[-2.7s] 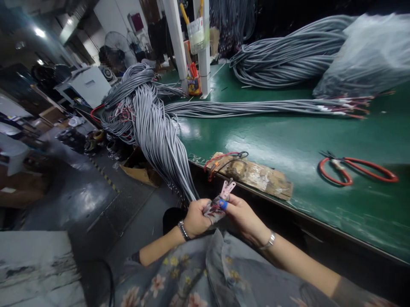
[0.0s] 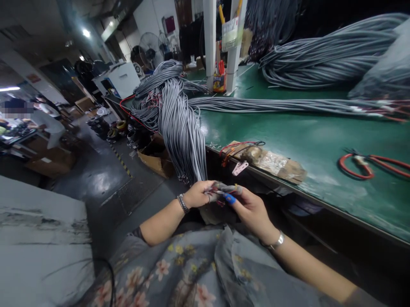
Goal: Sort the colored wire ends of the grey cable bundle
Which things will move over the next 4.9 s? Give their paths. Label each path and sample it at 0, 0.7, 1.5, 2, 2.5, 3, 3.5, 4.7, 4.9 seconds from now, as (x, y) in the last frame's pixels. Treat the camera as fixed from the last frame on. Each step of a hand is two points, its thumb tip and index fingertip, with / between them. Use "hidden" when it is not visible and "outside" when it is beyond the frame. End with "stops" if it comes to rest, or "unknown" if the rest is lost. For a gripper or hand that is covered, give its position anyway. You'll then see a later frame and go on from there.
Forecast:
bunch of grey cables with colored wire ends: (213, 190) (196, 181) (208, 180) (213, 182) (207, 178) (208, 179) (206, 181) (216, 174) (214, 174)
left hand: (225, 198)/(227, 192) (193, 179)/(197, 179) (226, 190)/(217, 198) (231, 194)/(222, 198) (224, 177)/(221, 191) (228, 185)/(219, 196) (223, 181)/(219, 194) (237, 183)/(225, 191) (236, 183)/(224, 192)
right hand: (224, 196)/(223, 193) (232, 205)/(229, 204) (228, 181)/(227, 187) (224, 184)/(226, 189) (228, 182)/(230, 189) (228, 180)/(224, 184) (226, 178)/(227, 185) (242, 162)/(234, 170) (249, 162)/(235, 169)

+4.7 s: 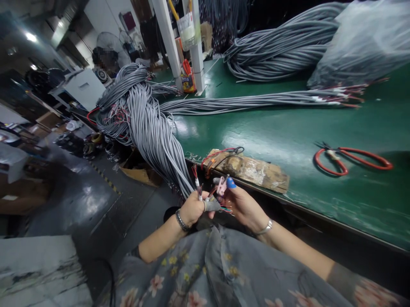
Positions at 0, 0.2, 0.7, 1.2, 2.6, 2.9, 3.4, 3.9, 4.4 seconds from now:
bunch of grey cables with colored wire ends: (201, 195) (199, 196) (197, 197) (198, 197) (197, 200) (195, 203) (197, 200) (195, 204) (199, 206)
left hand: (224, 203)/(214, 212) (223, 205)/(213, 215) (219, 198)/(215, 212) (221, 200)/(215, 214) (218, 199)/(215, 214) (218, 202)/(214, 218) (216, 198)/(214, 211) (217, 205)/(212, 218) (223, 214)/(214, 222)
right hand: (225, 178)/(218, 186) (231, 176)/(219, 185) (226, 180)/(223, 189) (229, 178)/(216, 183) (230, 174)/(218, 182) (227, 177)/(218, 182) (225, 180)/(219, 185) (223, 194)/(217, 200) (215, 202)/(216, 206)

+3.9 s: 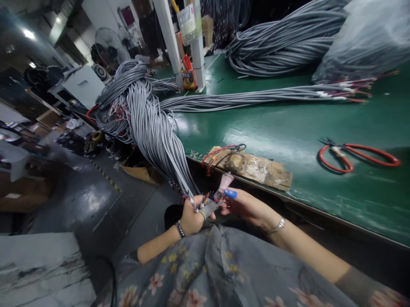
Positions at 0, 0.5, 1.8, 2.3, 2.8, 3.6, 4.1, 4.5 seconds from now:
left hand: (218, 202)/(213, 216) (224, 212)/(215, 219) (224, 197)/(219, 210) (224, 206)/(215, 215) (218, 201)/(214, 212) (210, 198)/(210, 208) (216, 202)/(216, 209) (221, 198)/(220, 206)
right hand: (224, 191)/(218, 197) (216, 200)/(217, 204) (230, 174)/(218, 181) (221, 197)/(219, 200) (225, 201)/(222, 202) (213, 198)/(216, 201) (229, 181)/(219, 187) (232, 177)/(220, 187)

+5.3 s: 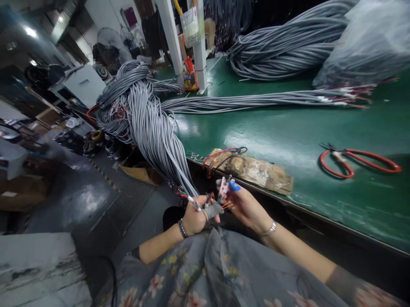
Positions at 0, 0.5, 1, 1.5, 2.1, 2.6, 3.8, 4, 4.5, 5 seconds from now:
left hand: (224, 204)/(219, 213) (226, 201)/(222, 212) (224, 201)/(221, 211) (224, 201)/(221, 212) (222, 199)/(220, 210) (225, 201)/(220, 213) (218, 201)/(217, 212) (216, 200)/(216, 211) (222, 197)/(222, 210) (221, 200)/(220, 211)
right hand: (229, 181)/(221, 185) (230, 178)/(216, 184) (231, 180)/(218, 186) (231, 178)/(217, 184) (227, 179)/(219, 181) (233, 178)/(218, 184) (219, 205)/(223, 205) (225, 200)/(223, 203) (233, 179)/(221, 190) unknown

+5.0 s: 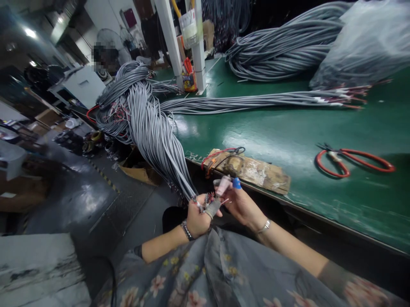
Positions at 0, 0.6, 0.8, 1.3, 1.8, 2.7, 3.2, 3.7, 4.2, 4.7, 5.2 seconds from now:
left hand: (220, 200)/(219, 210) (220, 213)/(217, 218) (217, 203)/(214, 214) (220, 215)/(215, 222) (216, 203)/(213, 217) (223, 201)/(218, 212) (223, 205)/(218, 215) (219, 198)/(218, 210) stops

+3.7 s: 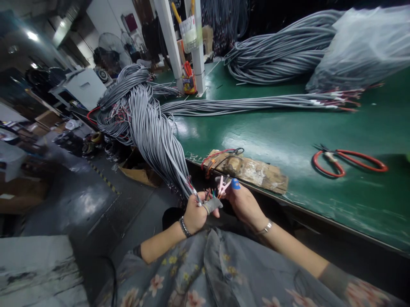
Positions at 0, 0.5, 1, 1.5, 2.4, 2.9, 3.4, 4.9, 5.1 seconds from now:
bunch of grey cables with colored wire ends: (197, 198) (198, 199) (198, 199) (196, 200) (200, 201) (196, 205) (188, 204) (202, 228) (202, 220)
left hand: (219, 197)/(218, 209) (221, 199)/(218, 211) (219, 197)/(218, 210) (218, 198)/(216, 210) (219, 197)/(216, 211) (215, 201)/(214, 210) (211, 210)/(209, 199) (225, 233)/(215, 231) (218, 227)/(208, 227)
right hand: (231, 178)/(219, 185) (234, 176)/(218, 182) (228, 179)/(218, 182) (234, 175)/(218, 182) (228, 176)/(219, 180) (236, 182)/(226, 188) (239, 203)/(234, 204) (226, 212)/(225, 216) (223, 211)/(220, 211)

